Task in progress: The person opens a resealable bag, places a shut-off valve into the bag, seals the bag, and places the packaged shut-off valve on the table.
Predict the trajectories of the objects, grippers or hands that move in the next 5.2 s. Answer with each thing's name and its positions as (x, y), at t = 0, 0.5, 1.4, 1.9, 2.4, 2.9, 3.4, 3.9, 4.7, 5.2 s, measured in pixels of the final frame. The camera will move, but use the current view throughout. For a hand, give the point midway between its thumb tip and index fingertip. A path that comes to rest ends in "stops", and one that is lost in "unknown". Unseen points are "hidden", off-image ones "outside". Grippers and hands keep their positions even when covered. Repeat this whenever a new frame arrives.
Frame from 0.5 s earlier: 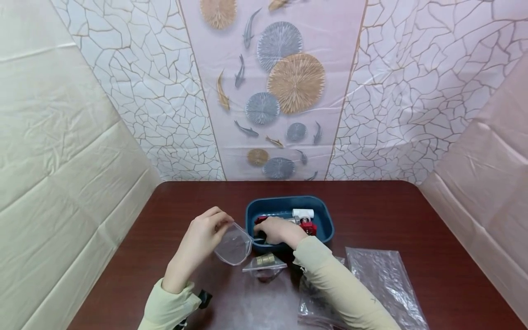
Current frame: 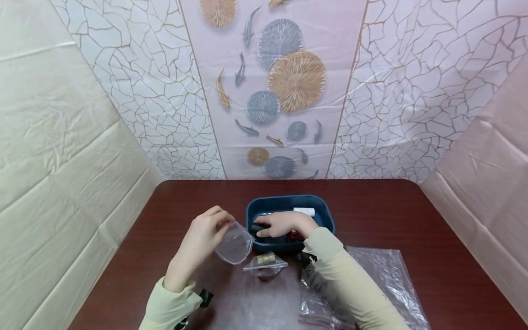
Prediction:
clear resealable bag: (235, 244) (235, 243) (236, 242) (235, 244) (227, 251) (224, 251) (225, 251) (231, 250) stops
black valve with red handwheel: (259, 228) (258, 227) (265, 211) (255, 217) (236, 236) (227, 243) (227, 247) (230, 250) (234, 249) (235, 249)
left hand: (239, 222) (239, 222) (240, 222) (239, 222) (236, 220) (237, 221) (241, 228) (236, 231) (232, 245) (234, 250)
right hand: (261, 230) (260, 229) (267, 210) (257, 216) (239, 235) (234, 239) (234, 244) (236, 247) (250, 240) (252, 239)

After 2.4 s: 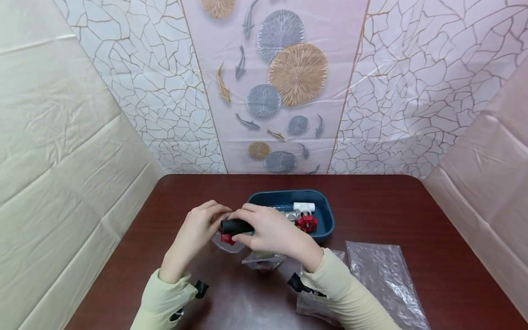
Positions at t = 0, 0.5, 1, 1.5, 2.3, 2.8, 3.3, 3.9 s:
black valve with red handwheel: (234, 230) (226, 237) (226, 241) (229, 244) (233, 243) (234, 243) (230, 241) (228, 240)
left hand: (236, 215) (236, 216) (241, 222) (235, 226) (232, 239) (234, 245) (229, 237) (218, 236)
right hand: (238, 229) (233, 233) (234, 239) (235, 241) (250, 235) (252, 234) (246, 233) (241, 226)

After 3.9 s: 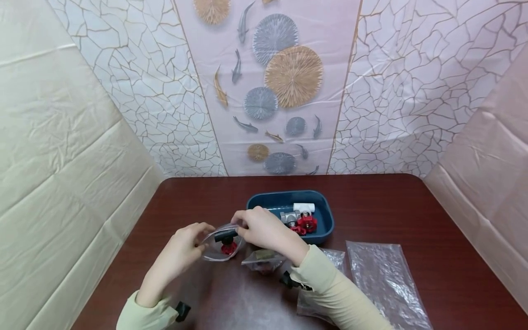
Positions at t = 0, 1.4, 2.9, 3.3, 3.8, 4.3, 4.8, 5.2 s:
clear resealable bag: (223, 243) (231, 244) (228, 251) (229, 251) (234, 249) (248, 251) (247, 250) (243, 248)
left hand: (217, 237) (220, 251) (207, 263) (207, 262) (238, 252) (251, 247) (251, 248) (247, 248)
right hand: (240, 227) (248, 227) (259, 245) (260, 245) (253, 248) stops

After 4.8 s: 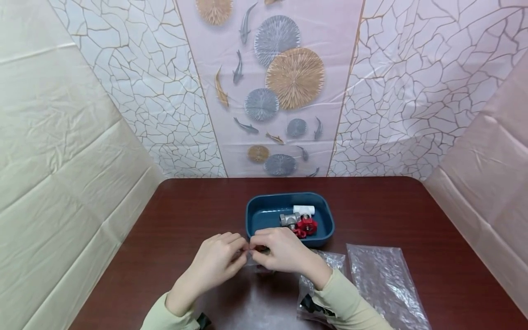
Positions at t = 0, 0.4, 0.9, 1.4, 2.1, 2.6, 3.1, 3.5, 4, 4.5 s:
clear resealable bag: (248, 253) (243, 250) (239, 253) (236, 254) (231, 255) (230, 256) (230, 257) (229, 256) (230, 256) hidden
left hand: (251, 250) (247, 251) (239, 255) (228, 259) (211, 264) (208, 265) (209, 267) (209, 265) (215, 263) (263, 240)
right hand: (255, 252) (256, 252) (255, 255) (258, 255) (260, 252) (262, 250) (258, 251) (254, 251) (257, 247) (312, 230)

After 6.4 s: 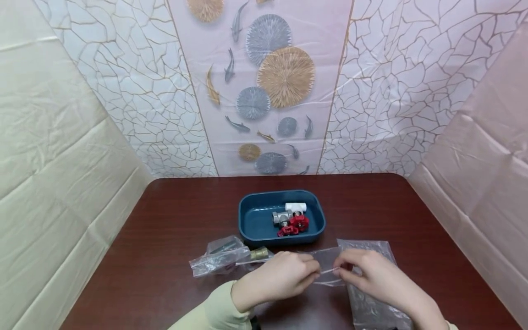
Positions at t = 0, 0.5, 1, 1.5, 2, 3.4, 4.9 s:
clear resealable bag: (327, 267) (327, 271) (314, 260) (307, 261) (308, 249) (292, 250) (302, 270)
white valve with red handwheel: (297, 214) (297, 214) (297, 214) (297, 214) (297, 214) (297, 214) (305, 223)
left hand: (322, 275) (323, 264) (318, 249) (315, 254) (304, 227) (297, 238) (302, 248)
right hand: (338, 273) (333, 263) (323, 262) (323, 261) (315, 275) (304, 191) (299, 215)

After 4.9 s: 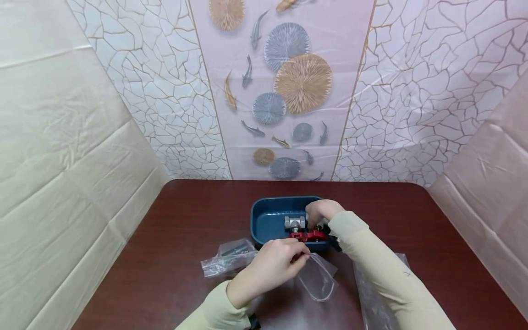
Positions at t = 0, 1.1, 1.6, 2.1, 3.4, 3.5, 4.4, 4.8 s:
white valve with red handwheel: (318, 229) (316, 224) (319, 217) (345, 188) (327, 273) (327, 274) (320, 276) (321, 277)
right hand: (312, 222) (316, 226) (321, 216) (346, 191) (330, 275) (329, 273) (320, 276) (327, 276)

